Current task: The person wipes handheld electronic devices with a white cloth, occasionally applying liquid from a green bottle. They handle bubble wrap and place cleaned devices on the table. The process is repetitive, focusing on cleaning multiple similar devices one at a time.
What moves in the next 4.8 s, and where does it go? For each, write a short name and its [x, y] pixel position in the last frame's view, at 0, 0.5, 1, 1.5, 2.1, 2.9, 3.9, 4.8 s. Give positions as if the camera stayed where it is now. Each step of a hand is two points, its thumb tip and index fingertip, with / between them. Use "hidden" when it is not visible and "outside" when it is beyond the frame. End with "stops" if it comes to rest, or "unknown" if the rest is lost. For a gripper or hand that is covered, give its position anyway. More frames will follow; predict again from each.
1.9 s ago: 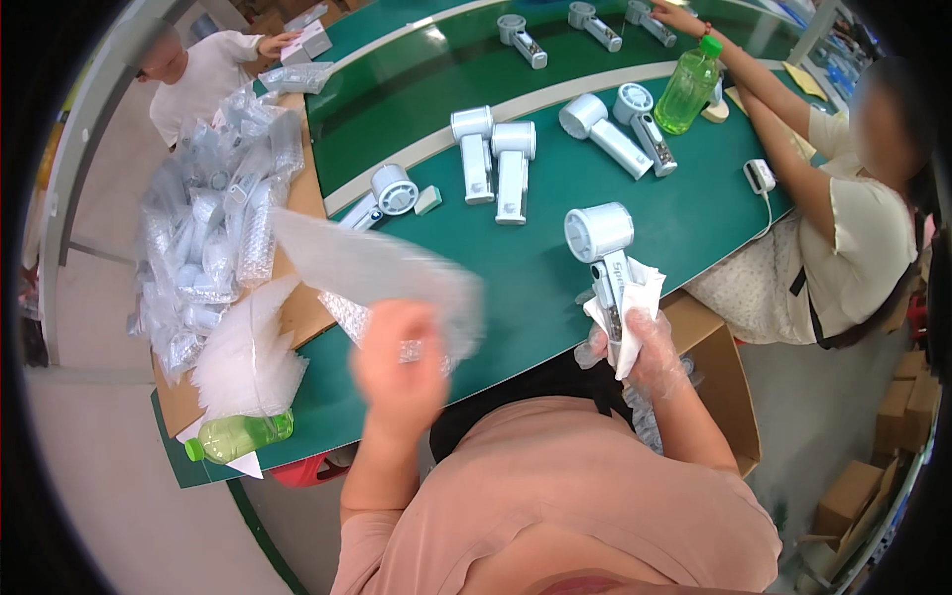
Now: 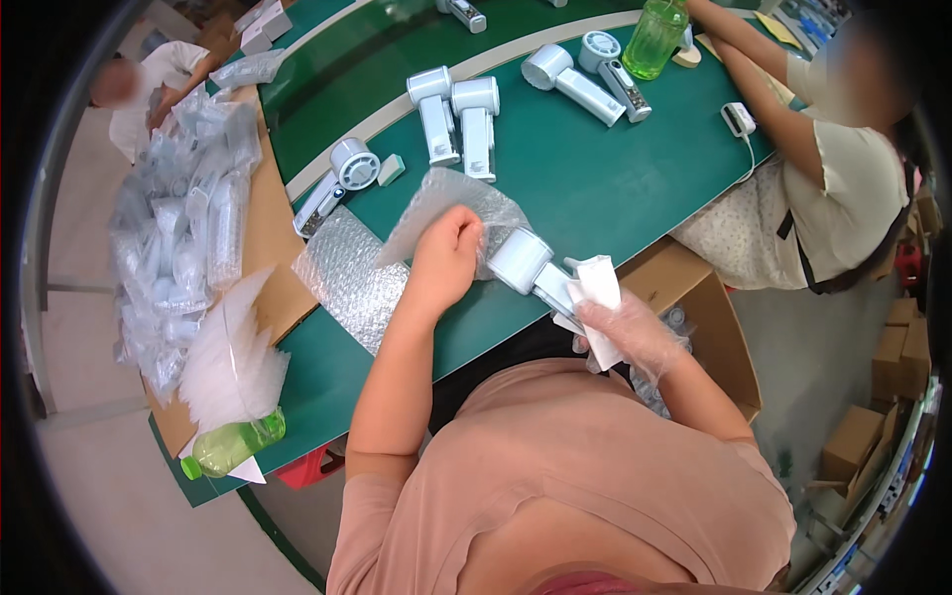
white cloth: [598, 305] [587, 301] [554, 308] [537, 309] [548, 280] [538, 280] [558, 227] [551, 97]
pale blue handheld fan: [538, 275] [539, 263] [509, 266] [487, 261] [495, 229] [463, 267] hidden hidden
bubble wrap bag: [454, 211] [452, 176] [427, 139] [447, 192] [451, 185] [445, 264] hidden hidden
bubble wrap bag: [351, 277] [351, 277] [351, 277] [351, 277] [351, 277] [351, 277] [313, 333] hidden
left hand: [479, 225]/[481, 232] [533, 275]/[534, 268] [474, 243]/[479, 224] [454, 247]/[448, 239] [513, 263]/[517, 253] [406, 213]/[411, 229] [387, 328]/[370, 306] [288, 132]/[267, 123]
right hand: [576, 300]/[568, 283] [560, 287]/[555, 295] [565, 300]/[513, 308] [515, 290]/[502, 299] [525, 260]/[514, 271] [509, 260]/[513, 240] [591, 160]/[523, 167] [615, 69]/[554, 50]

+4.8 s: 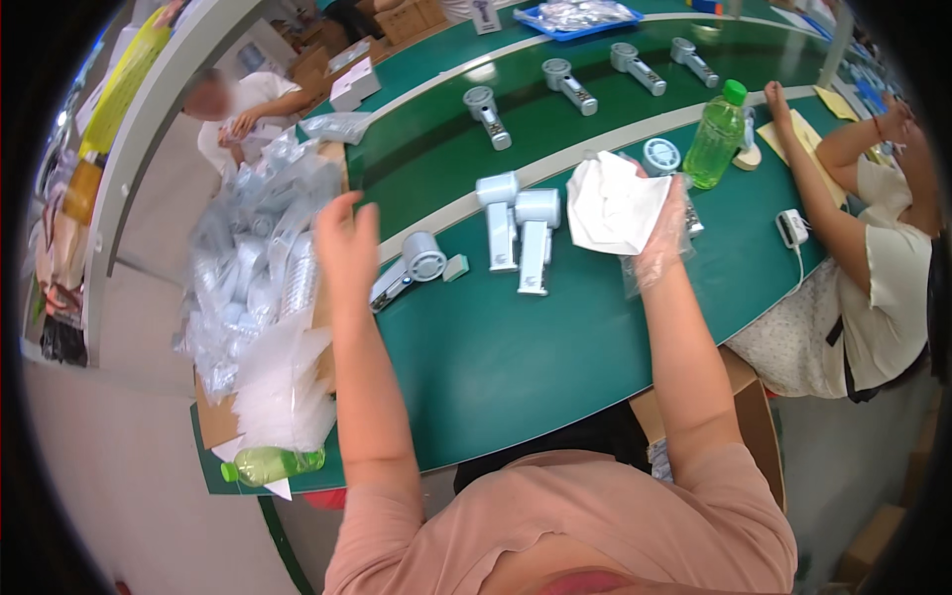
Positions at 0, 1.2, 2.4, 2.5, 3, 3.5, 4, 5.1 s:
white cloth: [614, 204] [569, 318] [581, 388] [596, 387] [605, 391] [608, 416] [544, 440] [534, 435]
bubble wrap bag: hidden hidden [363, 330] [430, 362] [329, 302] [419, 355] [409, 351] [450, 333]
pale blue handheld fan: [485, 115] [544, 292] [557, 327] [575, 326] [579, 332] [563, 369] [476, 409] [479, 380]
left hand: [369, 210]/[351, 195] [510, 342]/[493, 321] [342, 335]/[344, 331] [374, 337]/[375, 332] [324, 381]/[310, 387] [479, 382]/[465, 387] [454, 379]/[460, 378] [466, 380]/[465, 368]
right hand: [677, 176]/[620, 155] [591, 238]/[543, 236] [545, 377]/[553, 345] [561, 375]/[570, 343] [574, 375]/[583, 346] [580, 410]/[586, 380] [512, 430]/[514, 413] [508, 392]/[499, 397]

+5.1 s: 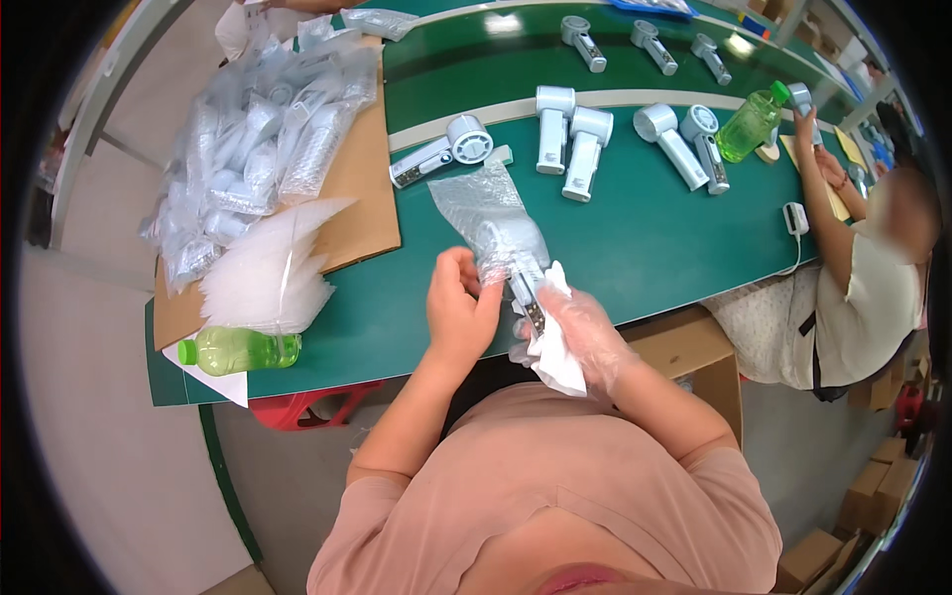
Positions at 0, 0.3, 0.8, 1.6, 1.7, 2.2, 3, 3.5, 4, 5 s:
white cloth: [556, 339] [556, 331] [597, 269] [659, 227] [655, 229] [643, 222] [676, 229] [597, 249] [391, 250] [440, 261]
bubble wrap bag: [488, 216] [537, 263] [388, 135] hidden hidden hidden hidden hidden hidden hidden
pale blue handheld fan: [518, 265] [524, 277] [391, 132] hidden hidden hidden hidden hidden hidden hidden
pale blue handheld fan: [582, 42] [582, 42] [582, 42] [582, 42] [582, 42] [552, 29] [573, 249] [476, 271] stops
green plastic bottle: [240, 350] [240, 350] [240, 350] [240, 350] [240, 350] [240, 350] [240, 350] [240, 350] [305, 300] [240, 341]
left hand: [489, 272]/[490, 260] [495, 268]/[509, 267] [338, 88]/[353, 89] [543, 86]/[538, 73] [571, 78]/[564, 60] [551, 49]/[547, 48] [508, 287]/[501, 248] [257, 357]/[207, 379] [317, 312]/[274, 288] [247, 331]/[219, 333]
right hand: [540, 286]/[521, 295] [543, 348]/[547, 306] [608, 227]/[582, 211] [705, 210]/[672, 182] [705, 219]/[670, 190] [677, 213]/[652, 188] [705, 212]/[689, 213] [651, 213]/[616, 202] [405, 208]/[382, 219] [465, 217]/[434, 223]

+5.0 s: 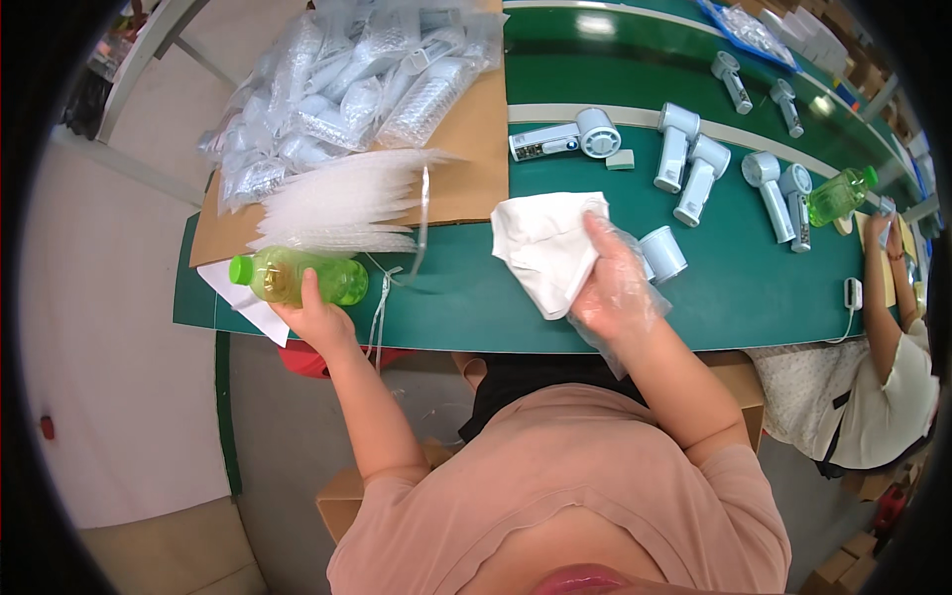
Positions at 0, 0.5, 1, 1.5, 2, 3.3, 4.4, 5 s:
white cloth: [547, 247] [742, 256] [633, 240] [618, 260] [628, 295] [722, 337] [612, 367] [618, 373]
pale blue handheld fan: [654, 259] [654, 259] [625, 275] [658, 252] [682, 264] [760, 282] [603, 322] [608, 325]
bubble wrap bag: hidden hidden hidden hidden hidden [576, 243] [554, 232] [557, 236]
green plastic bottle: [299, 277] [313, 259] stops
left hand: [310, 268]/[275, 263] [413, 299]/[364, 275] [593, 306]/[589, 266] [616, 310]/[611, 255] [577, 335]/[584, 318] [596, 295]/[596, 287] [577, 267]/[575, 266] [567, 301]/[568, 299]
right hand: [587, 210]/[548, 207] [785, 247]/[755, 220] [639, 233]/[637, 217] [623, 250]/[611, 238] [628, 304]/[639, 276] [716, 323]/[711, 295] [606, 365]/[601, 355] [613, 356]/[597, 356]

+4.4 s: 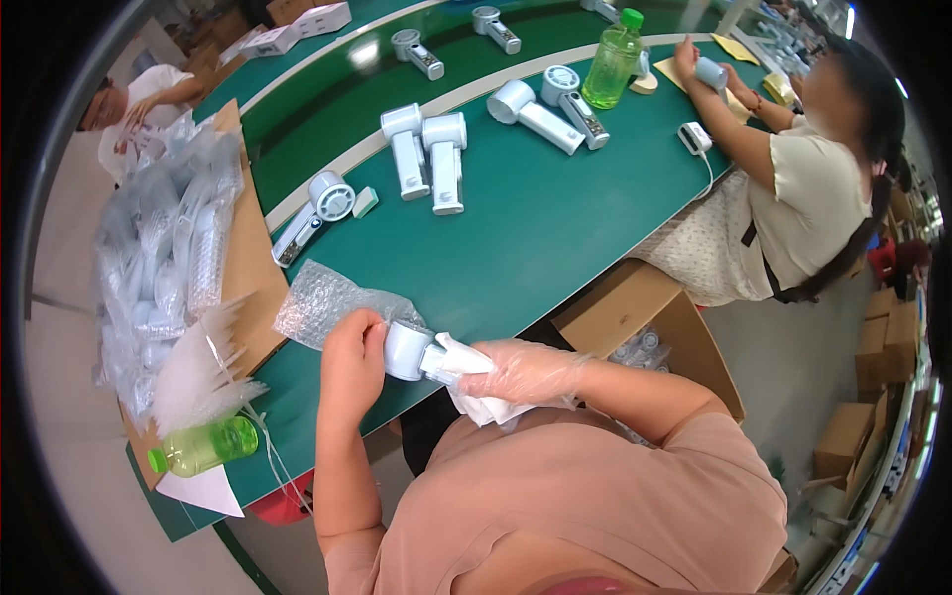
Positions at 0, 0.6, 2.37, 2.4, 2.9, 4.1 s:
white cloth: [473, 381] [477, 385] [448, 370] [452, 364] [468, 346] [466, 324]
pale blue handheld fan: [425, 357] [430, 358] [394, 317] [400, 310] [422, 298] [410, 281]
bubble wrap bag: [342, 308] [347, 307] [327, 230] [337, 223] [365, 276] [409, 311]
left hand: [380, 323]/[379, 322] [389, 356]/[388, 354] [380, 326]/[389, 310] [386, 324]/[396, 310] [424, 311]/[423, 304] [382, 264]/[386, 277]
right hand: [460, 386]/[462, 374] [457, 378]/[454, 379] [443, 346]/[422, 355] [443, 341]/[422, 354] [439, 327]/[438, 347] [474, 331]/[469, 307]

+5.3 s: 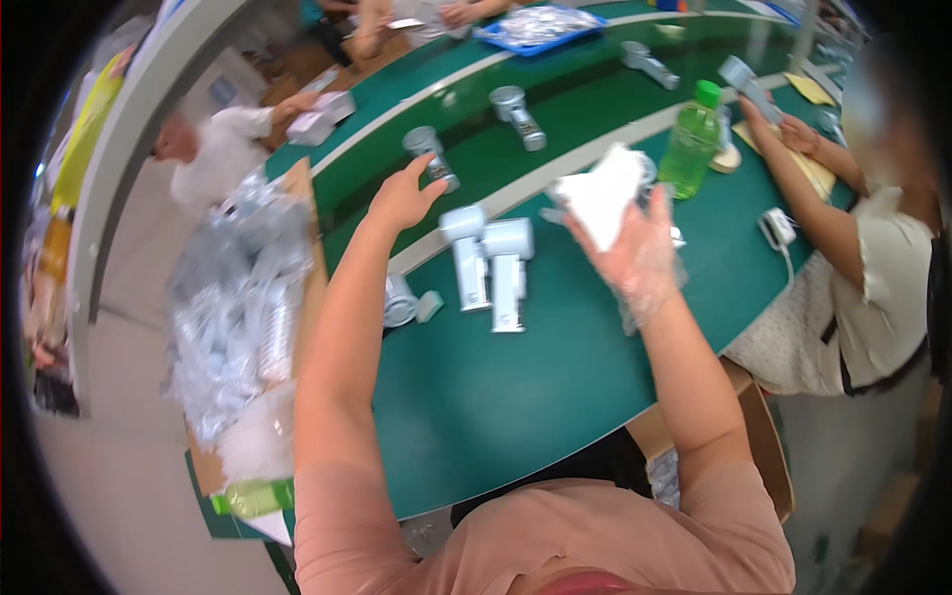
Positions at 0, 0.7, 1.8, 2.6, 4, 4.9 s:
white cloth: [601, 195] [618, 210] [587, 350] [630, 380] [645, 340] [626, 354]
pale blue handheld fan: [430, 156] [444, 243] [608, 286] [644, 335] [659, 266] [630, 278]
left hand: [441, 183]/[427, 164] [415, 304]/[400, 267] [448, 344]/[428, 322] [247, 305]/[236, 301] [487, 439]/[479, 424] [292, 388]/[286, 381]
right hand: [664, 188]/[595, 168] [662, 175]/[603, 145] [574, 334]/[575, 317] [606, 371]/[634, 330] [631, 323]/[638, 305] [607, 343]/[620, 311]

